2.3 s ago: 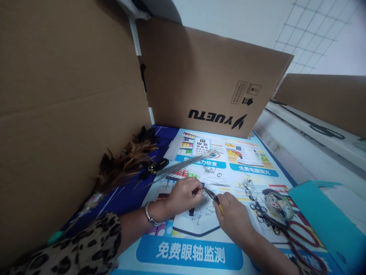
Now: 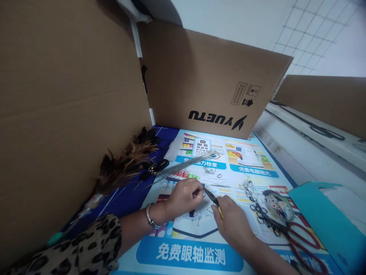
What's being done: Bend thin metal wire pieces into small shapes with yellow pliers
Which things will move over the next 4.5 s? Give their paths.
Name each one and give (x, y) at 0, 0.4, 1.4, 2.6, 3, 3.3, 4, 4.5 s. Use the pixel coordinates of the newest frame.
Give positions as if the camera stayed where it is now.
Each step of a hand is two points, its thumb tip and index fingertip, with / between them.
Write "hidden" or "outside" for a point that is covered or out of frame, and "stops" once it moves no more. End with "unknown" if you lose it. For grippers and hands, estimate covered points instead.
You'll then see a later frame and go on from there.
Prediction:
yellow-handled pliers: (216, 202) (216, 201) (227, 205) (233, 206) (231, 208) (229, 208) (229, 202) (223, 201)
small bent wire piece: (202, 187) (203, 187) (214, 193) (211, 194) (208, 193) (208, 193) (209, 193) (205, 190)
left hand: (199, 191)/(200, 194) (199, 190)/(200, 194) (213, 196)/(212, 201) (202, 197)/(205, 199) (203, 197)/(207, 200) (203, 197)/(206, 200) (203, 190)/(204, 197) (200, 189)/(199, 194)
right hand: (215, 207)/(216, 205) (216, 206)/(217, 205) (228, 212)/(222, 217) (233, 218)/(230, 205) (229, 217)/(228, 204) (229, 216)/(228, 205) (228, 207)/(224, 205) (222, 205)/(220, 207)

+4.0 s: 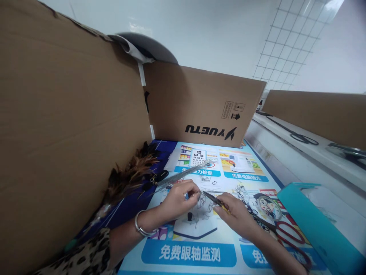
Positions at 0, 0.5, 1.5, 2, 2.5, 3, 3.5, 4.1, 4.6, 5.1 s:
yellow-handled pliers: (219, 202) (215, 203) (215, 204) (215, 205) (215, 206) stops
left hand: (197, 193)/(197, 198) (195, 193)/(195, 198) (197, 198)/(198, 199) (198, 200)/(198, 203) (197, 197)/(197, 199) (198, 197)/(201, 197) (201, 200)/(200, 200) (202, 203)/(201, 204) stops
right hand: (218, 206)/(216, 205) (214, 206)/(213, 208) (213, 206)/(215, 211) (212, 207)/(215, 213) (212, 207)/(214, 213) (212, 208)/(215, 215) stops

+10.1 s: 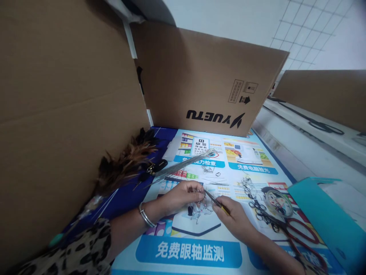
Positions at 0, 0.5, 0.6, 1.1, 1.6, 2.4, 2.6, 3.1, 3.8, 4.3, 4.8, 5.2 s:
left hand: (205, 197)/(203, 197) (205, 198)/(203, 198) (205, 198)/(203, 199) (204, 198)/(202, 197) (203, 200)/(202, 198) (203, 203)/(201, 201) (203, 201)/(201, 200) (203, 207)/(202, 205) (203, 206)/(203, 204) (204, 206)/(203, 204) (203, 203)/(202, 202) (202, 197)/(201, 195)
right hand: (216, 206)/(219, 212) (216, 207)/(218, 212) (216, 207)/(218, 212) (216, 210)/(216, 212) (215, 211)/(215, 209) (215, 211)/(218, 213) (214, 211)/(218, 213) (214, 212)/(218, 213) (213, 214)/(216, 213) (213, 215)/(216, 214) (213, 213)/(216, 212) (216, 208)/(217, 209)

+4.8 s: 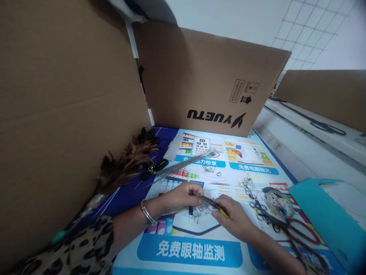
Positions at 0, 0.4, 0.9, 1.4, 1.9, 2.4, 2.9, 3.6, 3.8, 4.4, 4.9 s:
left hand: (204, 203)/(203, 202) (203, 197)/(202, 195) (203, 196)/(202, 195) (202, 196)/(202, 194) (204, 202)/(202, 201) (203, 199)/(202, 199) (203, 195)/(202, 199) (196, 180)/(195, 185) (193, 183)/(191, 186) (186, 203)/(188, 204) (185, 207)/(188, 212)

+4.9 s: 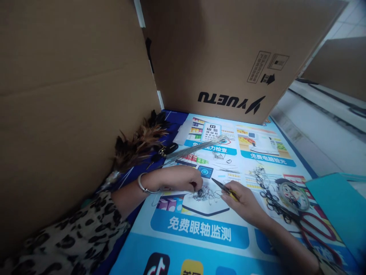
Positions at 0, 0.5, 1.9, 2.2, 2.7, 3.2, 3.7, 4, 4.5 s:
yellow-handled pliers: (227, 190) (229, 188) (226, 195) (222, 194) (228, 188) (228, 181) (233, 179) (239, 174) (239, 176)
tangle of thin wire pieces: (204, 193) (209, 195) (213, 221) (211, 214) (211, 197) (197, 176) stops
left hand: (195, 190)/(198, 195) (195, 213)/(201, 195) (205, 204)/(202, 199) (205, 202)/(201, 200) (205, 189)/(201, 192) (194, 171)/(192, 177) stops
right hand: (224, 195)/(224, 193) (226, 193)/(225, 194) (224, 203)/(221, 199) (221, 206)/(219, 201) (226, 196)/(224, 193) (227, 189)/(227, 179) (233, 186)/(232, 176) (238, 181)/(238, 173) (238, 181)/(236, 176)

